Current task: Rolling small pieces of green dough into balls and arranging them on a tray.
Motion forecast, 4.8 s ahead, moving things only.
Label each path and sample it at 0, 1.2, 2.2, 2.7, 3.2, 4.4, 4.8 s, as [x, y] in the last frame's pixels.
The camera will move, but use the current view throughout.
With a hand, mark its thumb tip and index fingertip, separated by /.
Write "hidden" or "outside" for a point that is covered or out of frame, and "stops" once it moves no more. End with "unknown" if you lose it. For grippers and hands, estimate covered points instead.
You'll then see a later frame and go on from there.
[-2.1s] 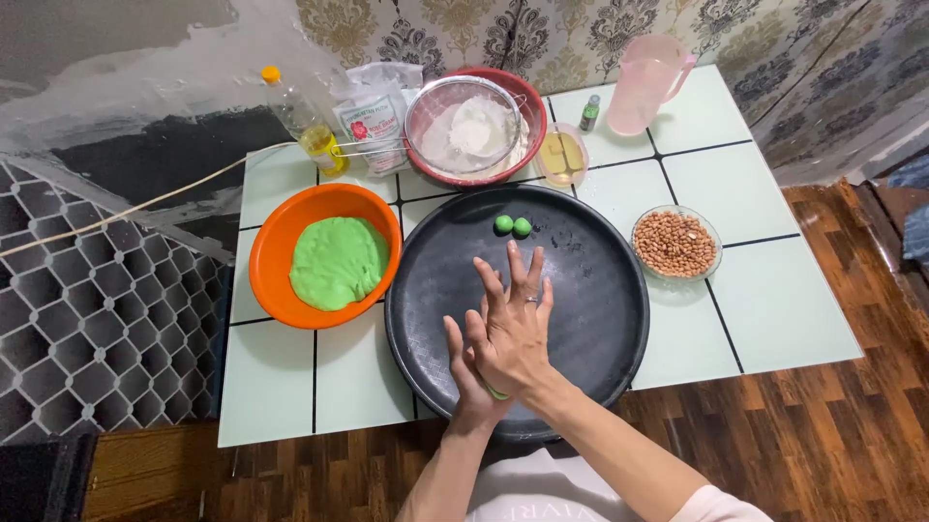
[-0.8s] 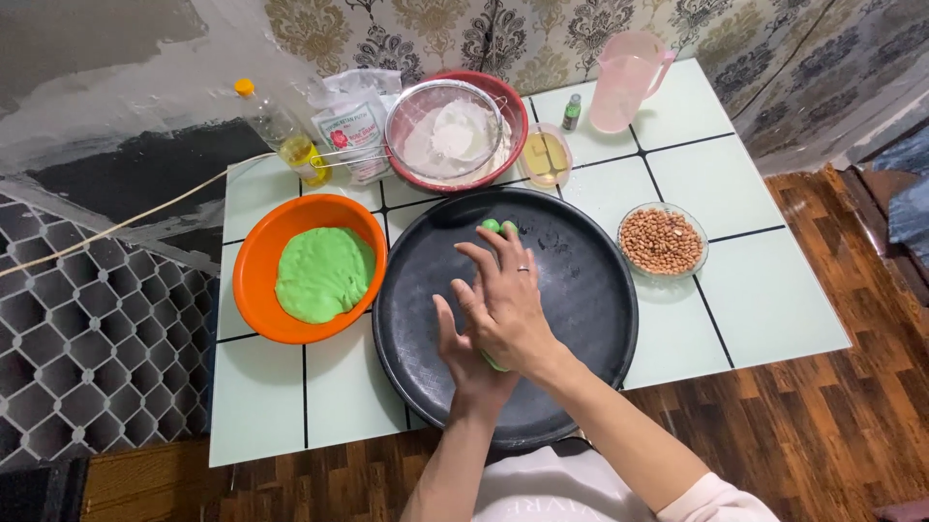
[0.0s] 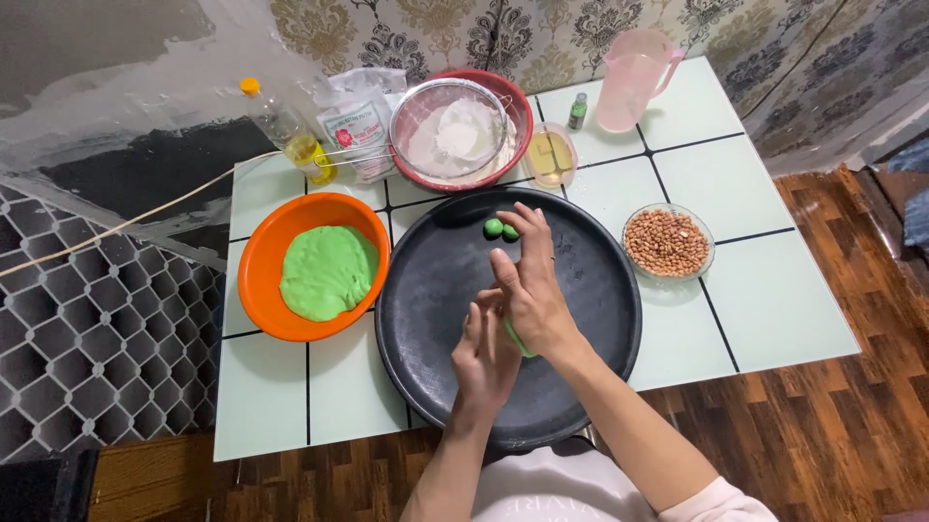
small piece of green dough: [517, 336] [515, 313] [500, 350] [504, 380] [481, 365] [468, 344] [482, 368]
left hand: [471, 299]/[503, 292] [506, 296]/[512, 292] [437, 289]/[512, 259] [411, 281]/[509, 281] [399, 292]/[487, 265] [385, 299]/[453, 242] [402, 301]/[463, 246]
right hand: [494, 254]/[499, 214] [549, 280]/[521, 278] [500, 290]/[509, 253] [466, 292]/[478, 246] [462, 297]/[464, 249] [478, 256]/[478, 210] [443, 296]/[454, 240]

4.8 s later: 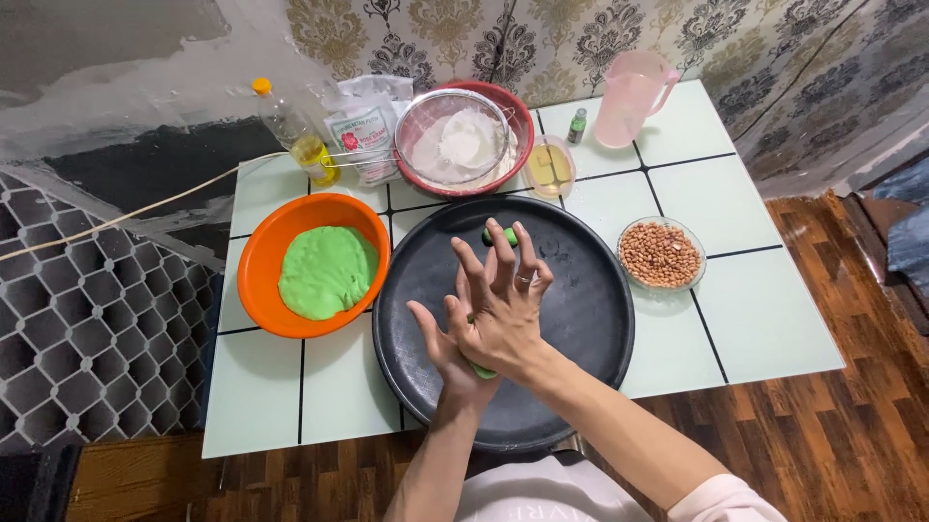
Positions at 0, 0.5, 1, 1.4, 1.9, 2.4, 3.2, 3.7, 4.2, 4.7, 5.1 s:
small piece of green dough: [482, 364] [479, 361] [478, 367] [480, 381] [462, 370] [460, 369] [463, 355] [476, 373] [470, 356] [474, 347] [467, 368]
left hand: [407, 295]/[468, 245] [401, 293]/[475, 247] [393, 308]/[460, 256] [401, 309]/[460, 268] [386, 315]/[450, 265] [384, 312]/[442, 266] [381, 307]/[448, 253] [410, 293]/[457, 252] [395, 304]/[461, 251] [393, 296]/[461, 248] [388, 288]/[433, 278]
right hand: [446, 293]/[460, 239] [461, 277]/[466, 235] [452, 282]/[469, 229] [454, 282]/[461, 246] [465, 271]/[464, 238] [462, 273]/[457, 241] [466, 268]/[463, 233] [468, 267]/[475, 224] [454, 287]/[459, 240] [457, 270]/[462, 232] [430, 295]/[437, 242]

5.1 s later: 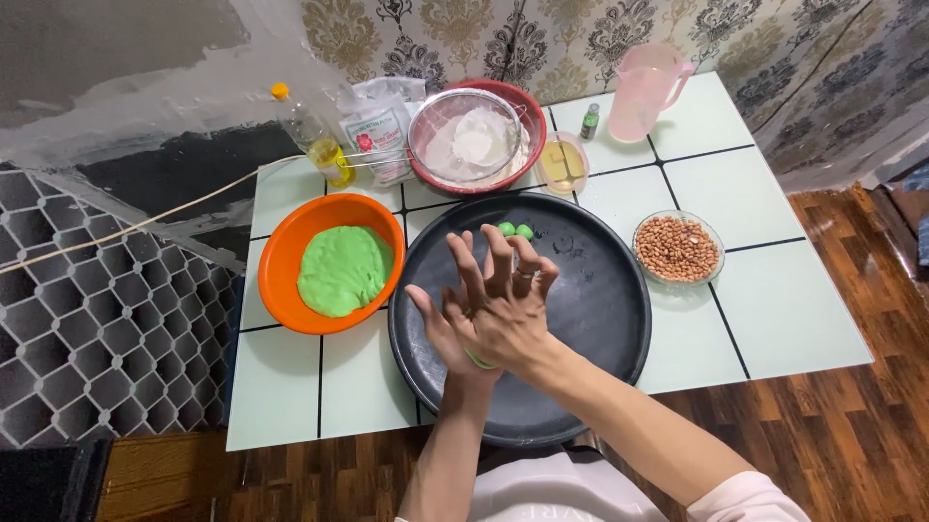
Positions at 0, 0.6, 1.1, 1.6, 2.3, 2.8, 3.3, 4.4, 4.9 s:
small piece of green dough: [482, 358] [486, 352] [491, 339] [484, 350] [480, 343] [483, 341] [500, 333] [497, 338] [493, 337]
pinch of peanuts: hidden hidden hidden hidden hidden [681, 261] hidden [496, 329] [492, 332]
left hand: [404, 280]/[448, 268] [407, 286]/[474, 240] [422, 298]/[480, 259] [426, 302]/[477, 269] [421, 296]/[472, 264] [429, 296]/[476, 265] [449, 285]/[496, 258] [445, 288]/[493, 261] [438, 291]/[488, 261]
right hand: [445, 288]/[452, 236] [453, 283]/[457, 231] [483, 257]/[476, 235] [676, 271]/[670, 256] [670, 265]/[662, 262] [679, 259]/[678, 250] [522, 323]/[502, 319] [522, 335]/[496, 329] [522, 321]/[494, 319]

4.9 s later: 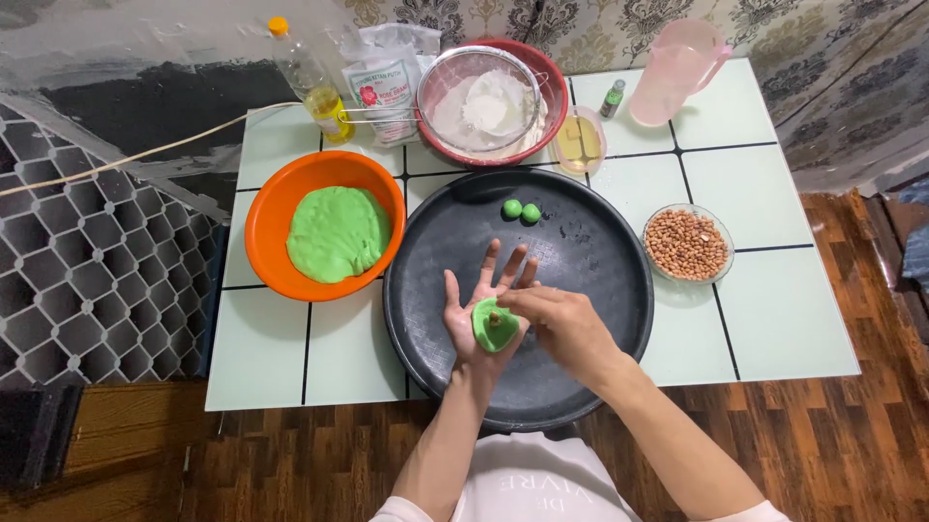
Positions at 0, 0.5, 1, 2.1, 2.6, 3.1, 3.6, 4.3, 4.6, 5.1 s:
left hand: [442, 271]/[496, 244] [447, 273]/[500, 244] [453, 273]/[505, 244] [426, 283]/[487, 240] [418, 271]/[474, 223] [422, 273]/[479, 225] [421, 278]/[485, 227] [429, 272]/[489, 226] stops
right hand: [529, 312]/[500, 308] [531, 310]/[523, 316] [539, 313]/[534, 324] [702, 259]/[700, 252] [525, 336]/[521, 318] [503, 329]/[502, 322] [522, 320]/[506, 310] [515, 325]/[504, 305] [512, 325]/[497, 309] [519, 320]/[509, 312]

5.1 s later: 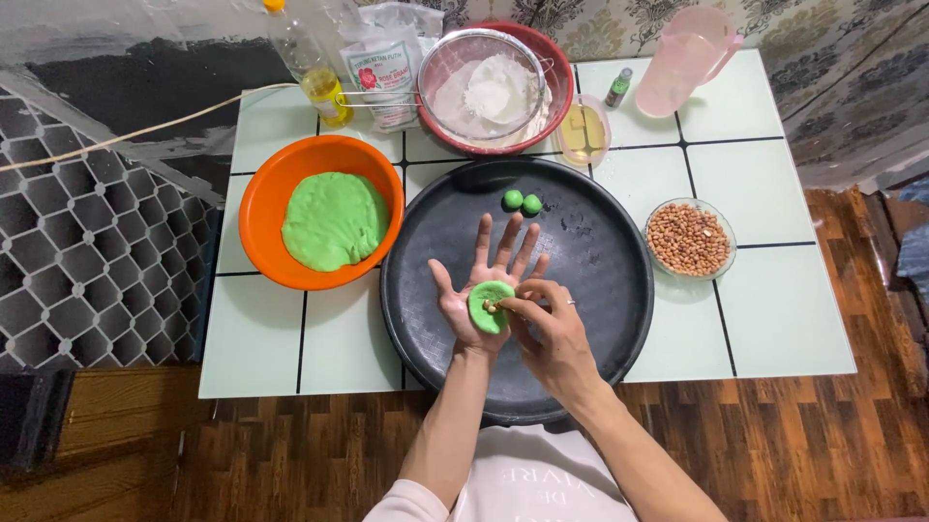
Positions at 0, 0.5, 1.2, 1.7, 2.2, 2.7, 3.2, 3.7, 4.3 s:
small piece of green dough: [491, 307] [493, 309] [497, 308] [496, 300] [500, 292] [492, 294] [517, 328] [512, 321] [506, 315]
left hand: [423, 262]/[484, 215] [428, 264]/[489, 219] [435, 263]/[495, 219] [433, 252]/[489, 213] [440, 250]/[498, 214] [446, 246]/[503, 213] [452, 262]/[522, 238] [452, 257]/[525, 233] [453, 259]/[535, 239]
right hand: [513, 311]/[504, 303] [507, 309]/[494, 300] [505, 311]/[505, 306] [493, 329]/[492, 307] [503, 300]/[503, 275] [507, 299]/[502, 300] [534, 336]/[477, 315] [533, 330]/[495, 322] [539, 338]/[497, 320]

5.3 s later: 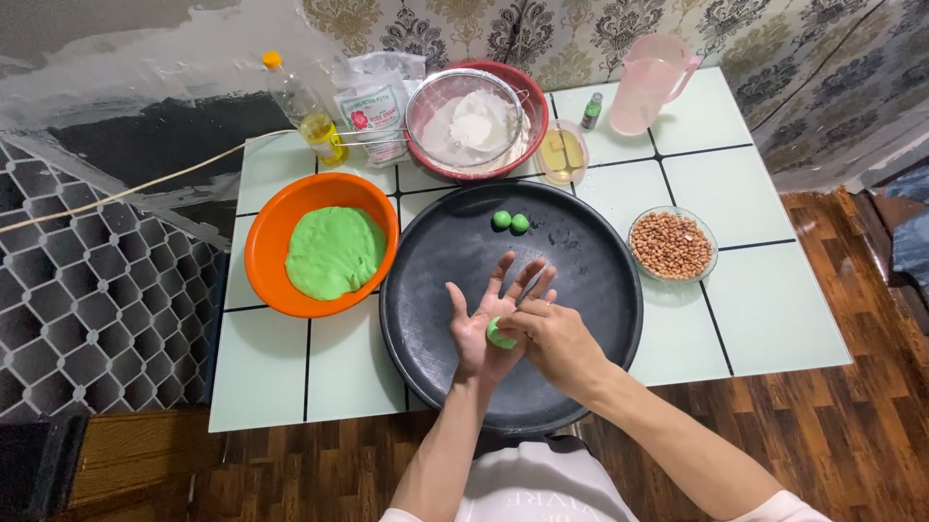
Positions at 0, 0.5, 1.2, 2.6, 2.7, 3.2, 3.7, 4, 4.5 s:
small piece of green dough: [501, 334] [489, 331] [479, 335] [484, 332] [482, 331] [488, 338] [484, 335] [483, 332] [484, 323]
left hand: [440, 284]/[510, 257] [430, 288]/[496, 255] [421, 290]/[487, 260] [432, 283]/[500, 260] [434, 281]/[501, 259] [438, 280]/[508, 259] [431, 278]/[504, 257] [430, 277]/[503, 257] [425, 276]/[493, 249]
right hand: [506, 334]/[502, 330] [510, 337]/[495, 330] [500, 330]/[482, 313] [489, 336]/[477, 321] [484, 339]/[472, 325] [504, 336]/[467, 324] [504, 327]/[481, 333] [501, 325]/[478, 321] [508, 315]/[481, 305]

